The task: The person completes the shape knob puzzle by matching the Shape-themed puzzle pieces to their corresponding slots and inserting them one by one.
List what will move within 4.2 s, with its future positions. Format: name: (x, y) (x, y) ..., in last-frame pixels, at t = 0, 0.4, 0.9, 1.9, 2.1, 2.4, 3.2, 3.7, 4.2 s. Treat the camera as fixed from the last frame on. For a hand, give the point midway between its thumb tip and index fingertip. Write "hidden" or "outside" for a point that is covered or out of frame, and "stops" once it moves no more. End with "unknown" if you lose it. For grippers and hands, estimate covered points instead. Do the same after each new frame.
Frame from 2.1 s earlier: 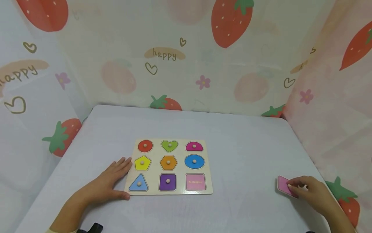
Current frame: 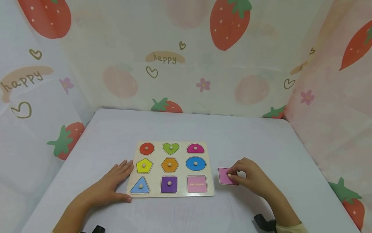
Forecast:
pink rectangle puzzle piece: (228, 176) (219, 177) (206, 181) (198, 182) stops
right hand: (224, 172) (214, 172) (202, 176) (195, 178) stops

